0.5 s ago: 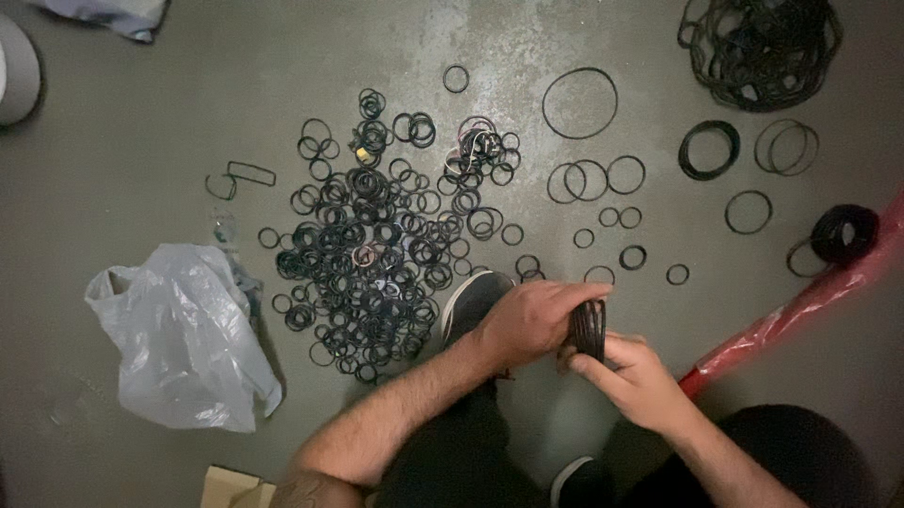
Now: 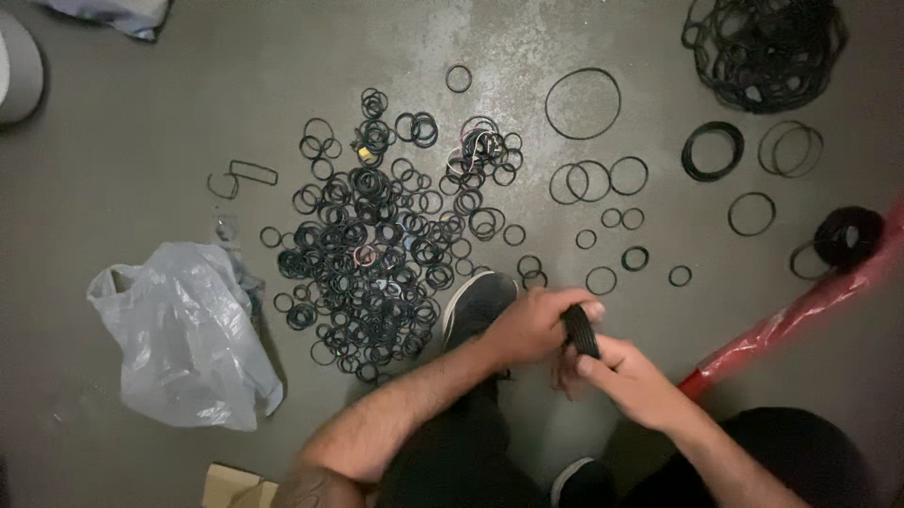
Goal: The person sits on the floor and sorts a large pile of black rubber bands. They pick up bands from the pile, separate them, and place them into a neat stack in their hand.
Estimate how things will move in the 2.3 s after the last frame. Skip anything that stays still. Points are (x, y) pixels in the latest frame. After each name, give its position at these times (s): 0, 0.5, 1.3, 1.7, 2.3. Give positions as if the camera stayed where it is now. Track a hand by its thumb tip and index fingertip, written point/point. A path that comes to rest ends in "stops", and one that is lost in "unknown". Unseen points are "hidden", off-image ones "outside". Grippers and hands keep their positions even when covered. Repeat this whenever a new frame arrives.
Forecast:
stack of black rubber bands: (581, 332) (585, 310) (553, 285) (537, 284) (538, 289)
left hand: (595, 311)/(588, 322) (525, 271)/(509, 247) (374, 213)/(377, 210) (480, 284)/(481, 283) (531, 286)/(530, 267)
right hand: (580, 358)/(573, 379) (585, 314)/(583, 346) (557, 276)/(547, 304) (565, 267)/(539, 285) (571, 279)/(561, 319)

